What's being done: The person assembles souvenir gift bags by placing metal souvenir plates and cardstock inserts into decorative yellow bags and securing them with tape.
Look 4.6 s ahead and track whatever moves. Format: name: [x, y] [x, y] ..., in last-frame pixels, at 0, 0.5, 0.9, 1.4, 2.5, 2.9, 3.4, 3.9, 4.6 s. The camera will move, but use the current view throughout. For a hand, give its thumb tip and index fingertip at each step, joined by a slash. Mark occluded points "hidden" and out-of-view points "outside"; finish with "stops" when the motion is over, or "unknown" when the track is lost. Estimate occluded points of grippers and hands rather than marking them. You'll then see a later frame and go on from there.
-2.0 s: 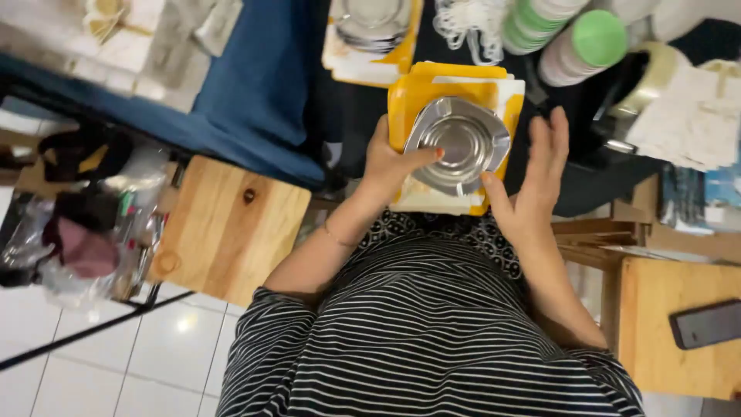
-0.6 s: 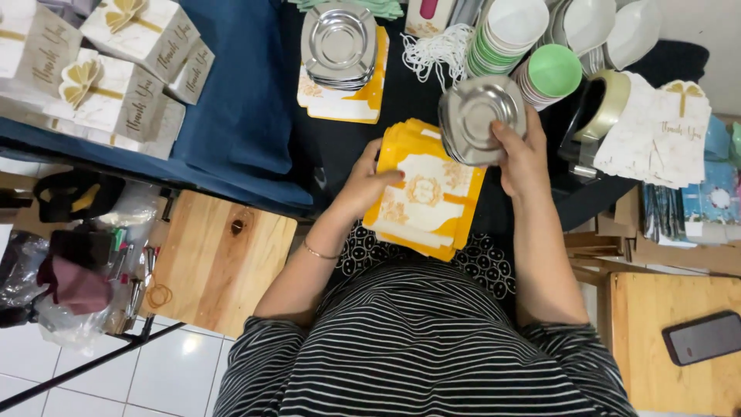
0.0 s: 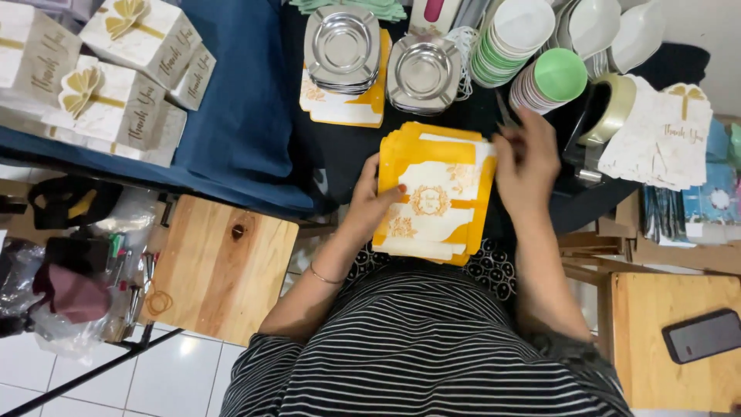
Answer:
stack of flat yellow gift boxes: [433, 195] [456, 174] [462, 184] [461, 188] [465, 184] stops
left hand: [402, 186]/[392, 153] [449, 172]/[420, 136] [440, 180]/[410, 126] [443, 198]/[444, 160] [447, 208]/[424, 155] [455, 235]/[437, 170] [452, 253]/[436, 172] [450, 248]/[440, 169] [411, 185]/[406, 161]
right hand: [504, 137]/[524, 109] [466, 194]/[515, 147] [484, 192]/[521, 156] [459, 205]/[474, 168] [495, 216]/[529, 177] [463, 222]/[485, 181] [445, 179]/[448, 147] [479, 201]/[498, 177] [496, 203]/[510, 179]

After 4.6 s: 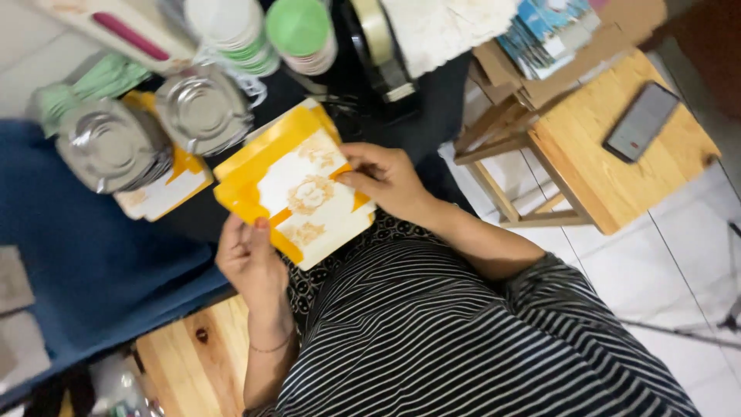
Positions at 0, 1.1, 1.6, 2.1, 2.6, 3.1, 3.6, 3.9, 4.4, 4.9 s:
yellow and white gift box: [301, 189] [295, 208] [288, 203] [262, 221] [282, 224] [296, 247] [294, 251] stops
left hand: [262, 217]/[241, 202] [272, 244]/[224, 217] [243, 235]/[207, 205] [241, 248]/[184, 218] [258, 248]/[209, 213] [313, 329]/[301, 284] [299, 302]/[294, 283] [291, 301]/[287, 289] [280, 285]/[279, 272] [277, 304]/[280, 281]
right hand: [340, 180]/[334, 150] [329, 212]/[329, 156] [354, 202]/[324, 166] [350, 225]/[312, 201] [344, 227]/[324, 218] [353, 217]/[345, 207] [352, 244]/[341, 236] [348, 245]/[340, 241] [349, 244]/[344, 244] [348, 237]/[346, 230]

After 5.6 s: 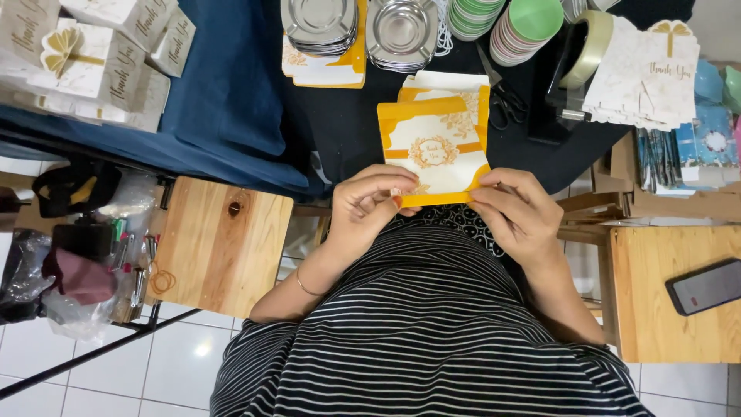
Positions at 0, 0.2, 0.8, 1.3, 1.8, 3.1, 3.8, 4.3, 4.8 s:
yellow and white gift box: [433, 152] [436, 154] [434, 156] [420, 154] [417, 137] [433, 188] stops
left hand: [402, 197]/[415, 183] [405, 199]/[416, 176] [404, 204]/[416, 184] [418, 217]/[424, 203] [444, 221]/[451, 213] [438, 238]/[476, 184] [456, 238]/[485, 161] [461, 227]/[484, 145] [472, 209]/[479, 136]
right hand: [477, 192]/[474, 191] [479, 195]/[475, 194] [479, 194]/[473, 194] [479, 183]/[474, 183] [483, 173]/[492, 130] [487, 189]/[493, 144] [484, 180]/[510, 135] [477, 213]/[484, 164] [464, 206]/[485, 164]

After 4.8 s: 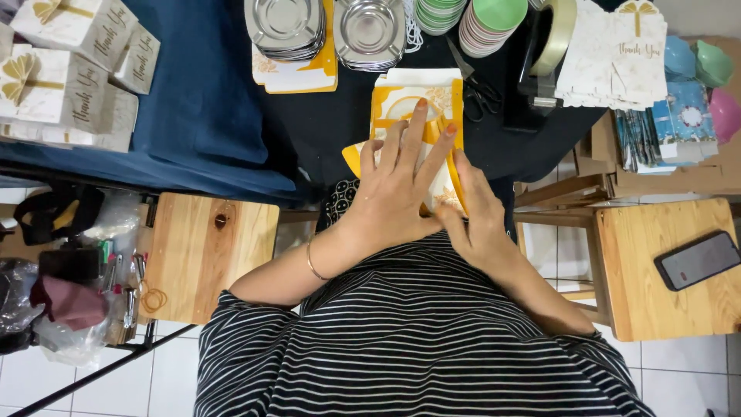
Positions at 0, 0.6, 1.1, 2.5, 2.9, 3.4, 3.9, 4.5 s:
yellow and white gift box: [410, 180] [414, 201] [443, 166] [327, 145] [333, 160] [324, 140] [324, 138] [322, 135]
left hand: [453, 202]/[451, 129] [414, 154]/[423, 140] [384, 149]/[383, 110] [306, 186]/[301, 156] [312, 189]/[314, 164] [302, 172]/[305, 153] [311, 169]/[308, 142] [309, 165]/[306, 143]
right hand: [444, 200]/[460, 156] [466, 189]/[455, 167] [476, 181]/[480, 165] [438, 76]/[432, 66] [372, 6]/outside outside outside outside

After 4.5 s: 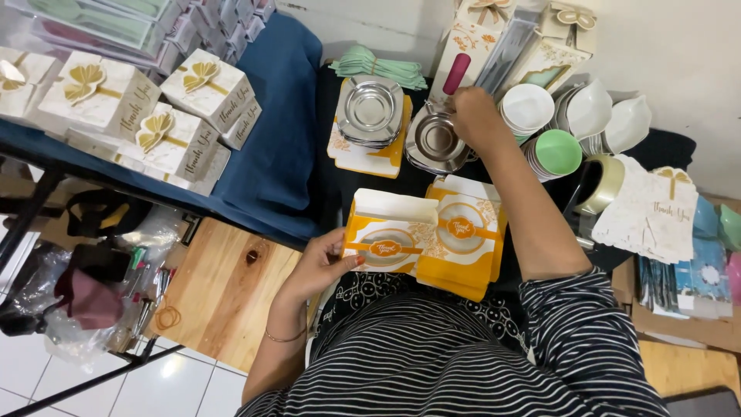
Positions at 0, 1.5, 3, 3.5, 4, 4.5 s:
yellow and white gift box: [390, 234] [427, 260] [477, 253] stops
metal ashtray plate: [439, 136] [484, 206] [475, 268] stops
left hand: [372, 259]/[373, 237] [394, 286]/[403, 260] [452, 252]/[446, 212] [446, 245]/[457, 232] [446, 241]/[459, 231] [447, 230]/[464, 230]
right hand: [456, 113]/[459, 113] [520, 193]/[527, 187] [500, 268]/[515, 254] [501, 266]/[515, 249] [508, 259]/[519, 253] [521, 252]/[531, 245]

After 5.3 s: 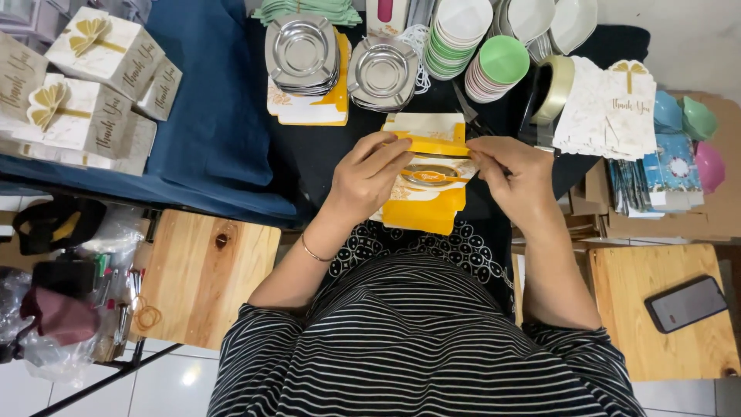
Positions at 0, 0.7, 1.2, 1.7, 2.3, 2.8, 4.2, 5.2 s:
yellow and white gift box: [428, 163] [425, 161] [422, 160] [421, 162] [424, 165] [427, 168] [417, 152] [221, 251]
metal ashtray plate: [430, 175] [426, 173] [424, 174] [424, 175] [426, 176] [428, 177] [415, 153] [220, 250]
left hand: [400, 154]/[411, 146] [402, 155]/[412, 152] [403, 154]/[412, 153] [399, 153]/[403, 144] [410, 158]/[414, 141] [417, 161]/[423, 153] [396, 190]/[368, 142] [198, 272]/[190, 254]
right hand: [477, 147]/[468, 142] [446, 143]/[438, 142] [431, 142]/[421, 140] [434, 147]/[424, 144] [447, 165]/[446, 152] [455, 161]/[448, 155] [446, 176]/[463, 138] [450, 171]/[446, 160]

